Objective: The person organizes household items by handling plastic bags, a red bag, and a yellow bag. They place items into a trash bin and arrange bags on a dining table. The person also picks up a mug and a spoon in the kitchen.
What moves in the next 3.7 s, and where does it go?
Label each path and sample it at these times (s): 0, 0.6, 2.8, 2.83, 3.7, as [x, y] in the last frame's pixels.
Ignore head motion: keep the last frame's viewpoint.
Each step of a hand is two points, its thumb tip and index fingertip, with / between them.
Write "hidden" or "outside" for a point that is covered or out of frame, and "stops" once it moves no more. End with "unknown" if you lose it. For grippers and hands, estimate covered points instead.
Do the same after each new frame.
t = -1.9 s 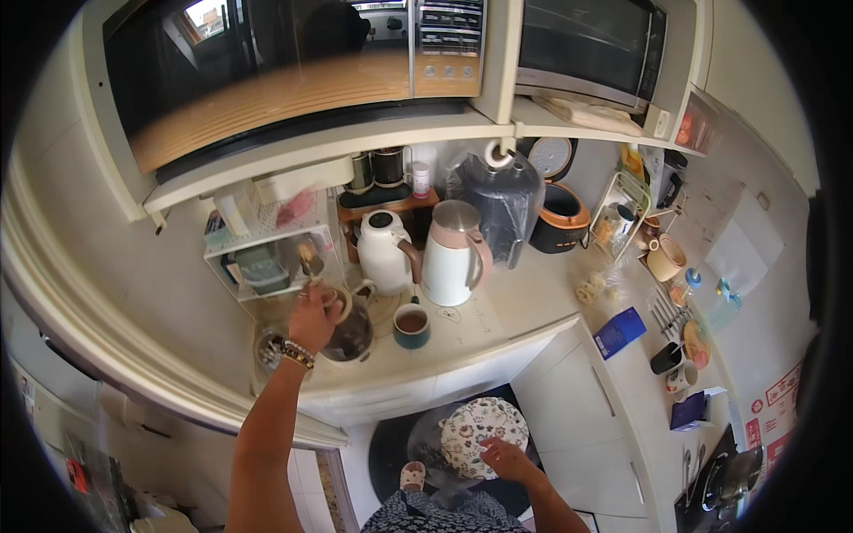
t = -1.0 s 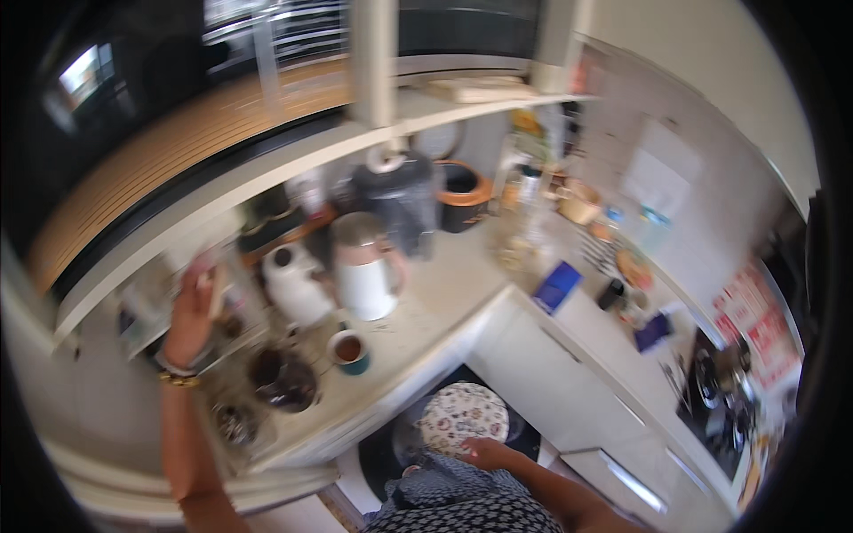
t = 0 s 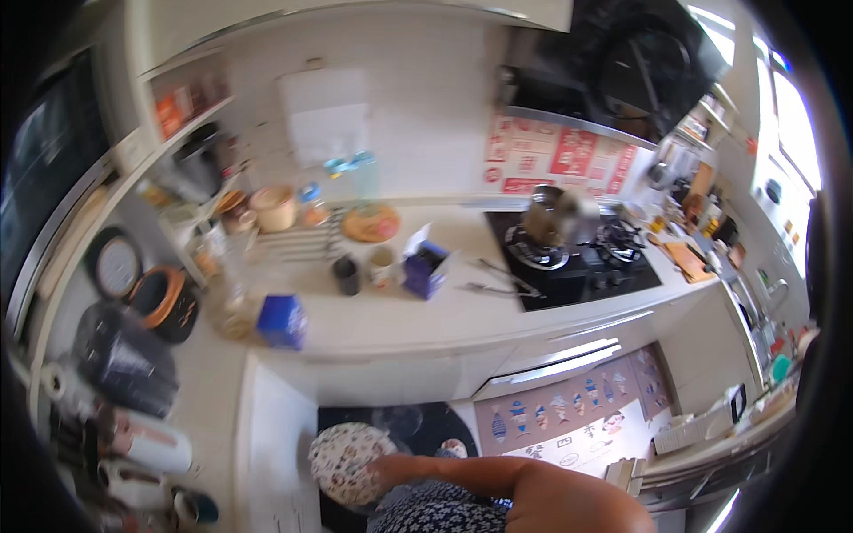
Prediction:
cream cartoon mug: hidden [724, 229] [737, 214] [736, 214] [721, 245]
left hand: outside [403, 405]/[399, 394] [705, 272]/[699, 273] [705, 272]/[700, 273] [721, 271]/[712, 267]
right hand: [378, 484]/[369, 472] [521, 396]/[521, 392] [712, 252]/[709, 256] [712, 253]/[709, 256] [715, 258]/[714, 263]

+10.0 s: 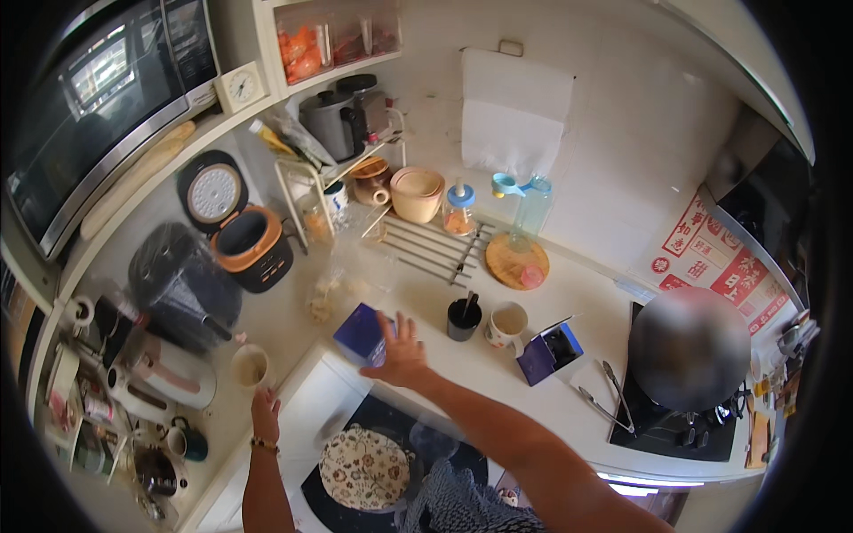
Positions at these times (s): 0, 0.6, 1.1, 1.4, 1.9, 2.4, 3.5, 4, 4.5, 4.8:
closed blue box: [363, 334] [554, 238] [572, 255] stops
open blue box: [549, 353] [549, 353] [549, 353] [549, 353] [583, 315] [586, 230] stops
clear plastic bag of food: [328, 296] [328, 296] [328, 296] [328, 296] [328, 296] [328, 296] [438, 228] [506, 274] [539, 352] [562, 379]
left hand: [257, 391]/[267, 391] [239, 408]/[238, 406] [294, 422]/[287, 418] [317, 385]/[307, 380] [348, 356]/[339, 351] [331, 376]/[317, 370] [412, 148]/[387, 153] [428, 273]/[462, 317] [545, 369]/[549, 376] [547, 404]/[542, 415]
right hand: [368, 374]/[386, 315] [553, 254]/[586, 224] [556, 253]/[591, 252] [572, 290]/[589, 281] [601, 324]/[605, 327] [602, 238]/[606, 241] [467, 280]/[487, 227] [492, 269]/[489, 263] [582, 386]/[541, 400] [572, 378]/[559, 383]

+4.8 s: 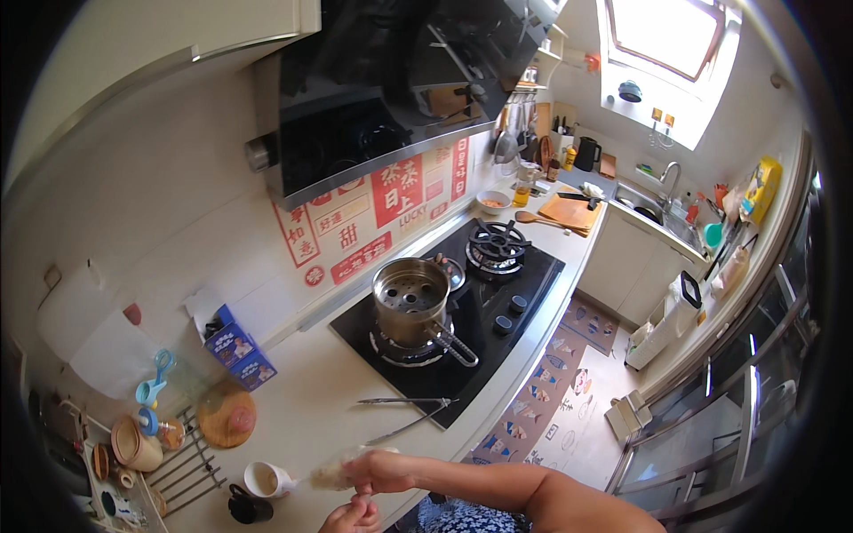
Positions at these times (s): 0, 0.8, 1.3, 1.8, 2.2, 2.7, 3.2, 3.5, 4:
clear plastic bag of food: [341, 477] [357, 459] [390, 455] [393, 449] [401, 505] [409, 493] [279, 525] [173, 530] [215, 511]
left hand: [358, 502]/[367, 511] [328, 478]/[347, 481] [366, 487]/[364, 474] [368, 480]/[359, 464] [379, 487]/[379, 467] [398, 487]/[396, 475] [251, 532]/[255, 528] [164, 529]/[170, 531] [208, 516]/[187, 498]
right hand: [345, 470]/[344, 482] [370, 509]/[362, 500] [370, 512]/[352, 482] [368, 490]/[359, 469] [405, 486]/[385, 480] [396, 475]/[388, 476] [357, 436]/[353, 428] [435, 417]/[432, 401] [482, 427]/[484, 408]

